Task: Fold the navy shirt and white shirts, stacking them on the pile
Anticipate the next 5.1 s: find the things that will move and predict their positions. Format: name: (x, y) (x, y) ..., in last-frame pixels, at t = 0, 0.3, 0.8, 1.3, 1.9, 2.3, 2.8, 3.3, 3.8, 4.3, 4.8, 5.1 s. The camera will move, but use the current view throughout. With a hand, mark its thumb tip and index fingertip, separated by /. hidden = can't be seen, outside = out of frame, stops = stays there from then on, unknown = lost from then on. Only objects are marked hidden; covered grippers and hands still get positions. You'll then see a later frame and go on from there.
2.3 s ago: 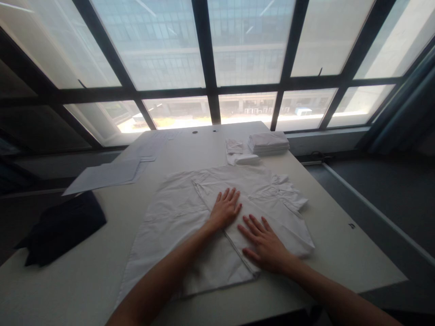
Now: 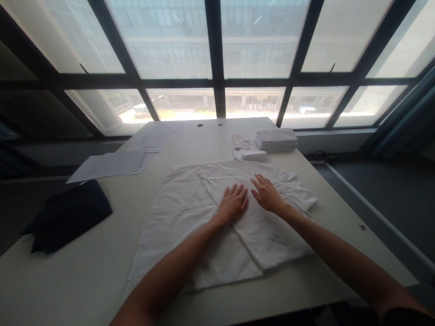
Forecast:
left hand: (247, 200)/(247, 189) (246, 200)/(247, 189) (246, 200)/(247, 190) (246, 200)/(247, 189) (247, 200)/(247, 189) (247, 200)/(247, 189) (236, 184)/(242, 182) (235, 182)/(239, 185) (236, 186)/(235, 182) (232, 199)/(232, 195) (213, 229)/(212, 223) (213, 240)/(214, 231)
right hand: (253, 190)/(250, 180) (249, 177)/(249, 169) (250, 177)/(247, 172) (244, 155)/(244, 154) (233, 149)/(236, 151) (236, 143)/(239, 141) (238, 169)/(238, 155) (234, 215)/(228, 198) (260, 191)/(260, 182) stops

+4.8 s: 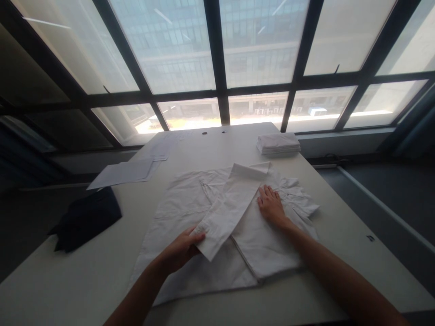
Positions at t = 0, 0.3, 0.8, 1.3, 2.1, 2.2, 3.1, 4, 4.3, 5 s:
left hand: (209, 235)/(209, 229) (207, 246)/(211, 237) (219, 270)/(225, 256) (222, 279)/(230, 265) (230, 174)/(232, 173) (232, 169)/(234, 169) (237, 167)/(237, 162) (256, 178)/(254, 169) (253, 178)/(251, 168) (251, 173)/(244, 165)
right hand: (260, 198)/(260, 189) (260, 198)/(261, 188) (262, 198)/(262, 187) (264, 198)/(259, 188) (267, 177)/(266, 169) (269, 169)/(267, 165) unknown

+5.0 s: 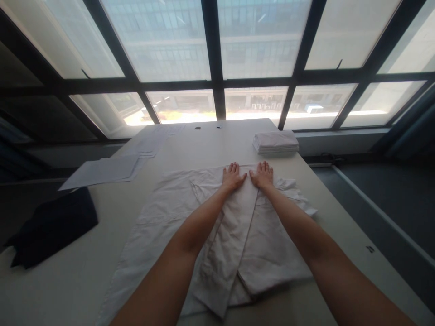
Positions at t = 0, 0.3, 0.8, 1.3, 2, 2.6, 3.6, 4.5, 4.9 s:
left hand: (246, 174)/(239, 165) (241, 172)/(234, 163) (240, 173)/(242, 167) (244, 176)/(243, 167) (239, 229)/(241, 208) (250, 216)/(250, 200) (248, 215)/(249, 200) (231, 194)/(232, 186) (228, 166)/(226, 164)
right hand: (251, 171)/(261, 163) (252, 170)/(264, 163) (250, 171)/(252, 163) (247, 173)/(251, 165) (247, 173)/(251, 165) (248, 173)/(251, 165) (252, 170)/(257, 164) (261, 166)/(261, 165) (263, 165)/(262, 165)

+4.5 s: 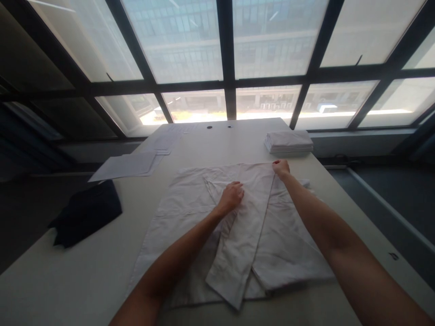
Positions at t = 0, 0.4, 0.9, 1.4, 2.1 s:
left hand: (243, 191)/(245, 184) (240, 164)/(238, 162) (242, 163)/(239, 161) (245, 166)/(245, 160) (258, 181)/(260, 171)
right hand: (273, 165)/(272, 164) (275, 164)/(274, 164) (275, 164)/(274, 164) (275, 165)/(276, 164) (256, 170)/(253, 170)

